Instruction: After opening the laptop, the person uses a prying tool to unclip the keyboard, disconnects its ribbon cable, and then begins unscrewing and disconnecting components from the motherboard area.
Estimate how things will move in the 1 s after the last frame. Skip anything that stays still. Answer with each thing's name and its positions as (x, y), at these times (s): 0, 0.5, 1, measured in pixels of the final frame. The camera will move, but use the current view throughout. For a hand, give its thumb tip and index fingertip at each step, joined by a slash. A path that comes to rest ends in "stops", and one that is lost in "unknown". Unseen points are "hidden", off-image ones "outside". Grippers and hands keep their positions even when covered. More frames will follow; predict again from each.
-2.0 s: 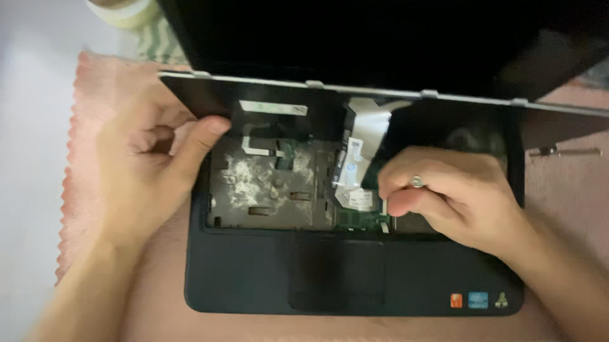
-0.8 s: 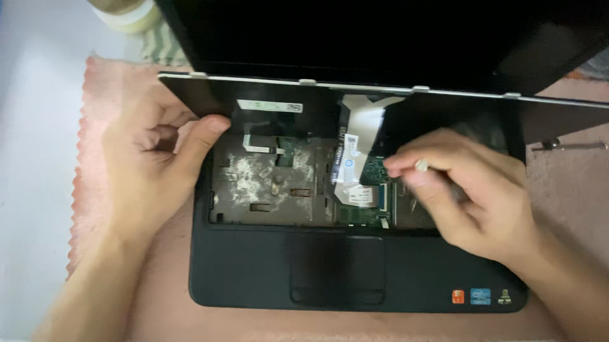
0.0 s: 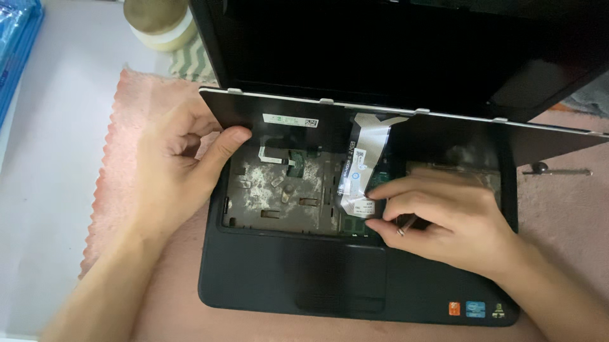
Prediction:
small silver precision screwdriver: (407, 225) (427, 235) (395, 227)
right hand: (369, 223)/(391, 219) (368, 228)/(391, 214) (370, 204)/(378, 198)

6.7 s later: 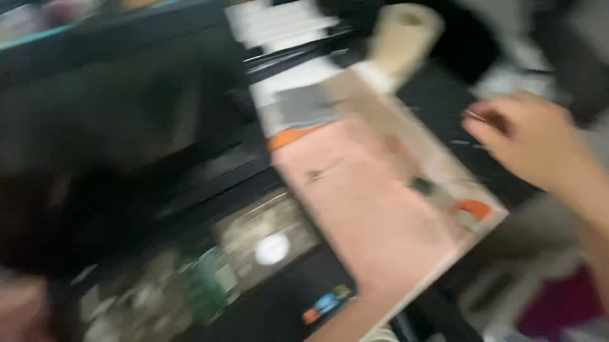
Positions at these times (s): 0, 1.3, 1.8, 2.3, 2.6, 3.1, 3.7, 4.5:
small silver precision screwdriver: (478, 118) (242, 258) (234, 259) (222, 260) (225, 255) (225, 254) (227, 255) (234, 261)
right hand: (470, 125)/(473, 116) (233, 264)/(229, 262) (236, 255)/(227, 252) (219, 248)/(220, 258) (220, 248)/(221, 256) (217, 246)/(216, 251) (217, 244)/(217, 250) (228, 260)/(231, 252)

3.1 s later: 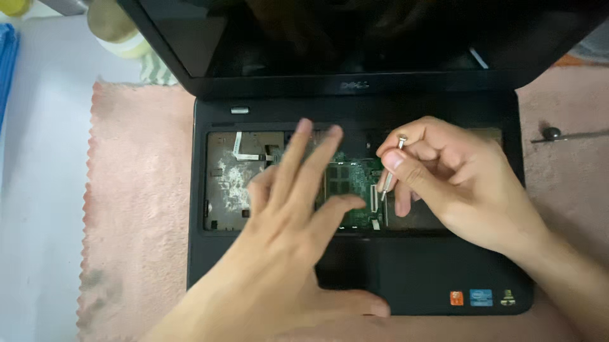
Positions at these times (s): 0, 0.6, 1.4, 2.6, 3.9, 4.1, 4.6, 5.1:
small silver precision screwdriver: (391, 172) (390, 174) (402, 188) (311, 101) (375, 107) (430, 125) (415, 162) (411, 179)
left hand: (386, 313)/(363, 205) (394, 308)/(367, 220) (398, 291)/(371, 230) (249, 159)/(244, 148) (200, 123)/(195, 128) (216, 131)/(207, 127) (223, 124)/(214, 127) (223, 126)/(215, 128)
right hand: (387, 159)/(379, 162) (388, 155)/(379, 160) (397, 183)/(403, 176) (305, 104)/(318, 88) (375, 98)/(391, 82) (427, 118)/(451, 106) (402, 170)/(414, 153) (390, 187)/(405, 170)

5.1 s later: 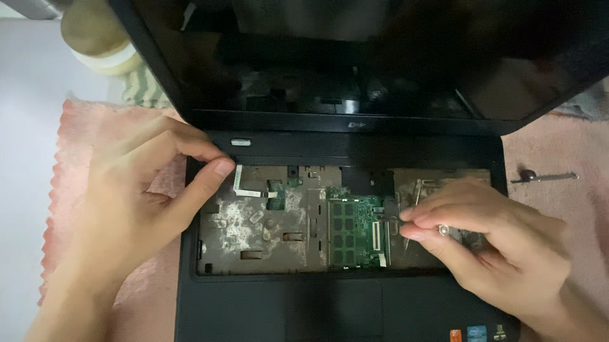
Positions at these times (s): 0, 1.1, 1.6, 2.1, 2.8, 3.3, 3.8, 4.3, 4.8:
small silver precision screwdriver: (425, 226) (430, 223) (432, 217) (416, 217) (418, 214) (409, 216) (409, 213) (413, 208) (418, 205)
left hand: (227, 162)/(218, 165) (159, 156)/(170, 188) unknown
right hand: (402, 232)/(421, 218) (406, 225)/(424, 213) (418, 222)/(414, 208) (419, 225)/(397, 197) (422, 209)/(413, 198) (412, 218)/(404, 197) (406, 215)/(409, 179) (413, 215)/(449, 154) (415, 211)/(417, 176)

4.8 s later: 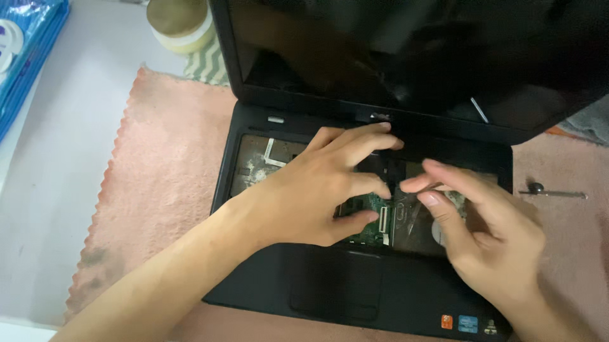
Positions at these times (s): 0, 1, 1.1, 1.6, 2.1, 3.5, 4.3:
left hand: (373, 217)/(384, 202) (389, 209)/(389, 213) (390, 206)/(391, 213) (387, 196)/(386, 198) (388, 198)/(373, 203) (378, 142)/(381, 140) (379, 146)/(383, 135)
right hand: (423, 193)/(427, 162) (428, 197)/(448, 171) (432, 193)/(452, 174) (425, 196)/(451, 173) (421, 197)/(446, 180) (408, 201)/(424, 179) (406, 203)/(423, 178)

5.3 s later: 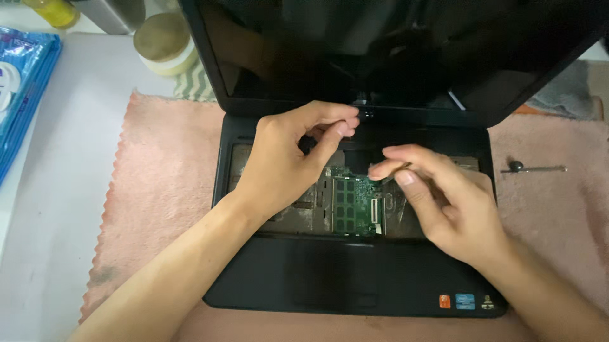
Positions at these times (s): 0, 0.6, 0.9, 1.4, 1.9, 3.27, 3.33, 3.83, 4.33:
small silver precision screwdriver: (394, 173) (394, 177) (392, 182) (399, 178) (397, 180) (413, 175) (414, 175) (477, 145) outside
left hand: (345, 128)/(357, 114) (360, 145)/(360, 142) (358, 143)/(361, 141) (366, 159)/(368, 156) (360, 145)/(372, 135) (373, 191)/(377, 182) (371, 191)/(376, 182) (355, 133)/(365, 125) (331, 102)/(336, 86)
right hand: (398, 177)/(386, 152) (400, 176)/(385, 156) (383, 193)/(385, 162) (398, 181)/(394, 161) (398, 182)/(392, 166) (435, 176)/(432, 166) (438, 175)/(432, 164) (487, 149)/(490, 130) outside

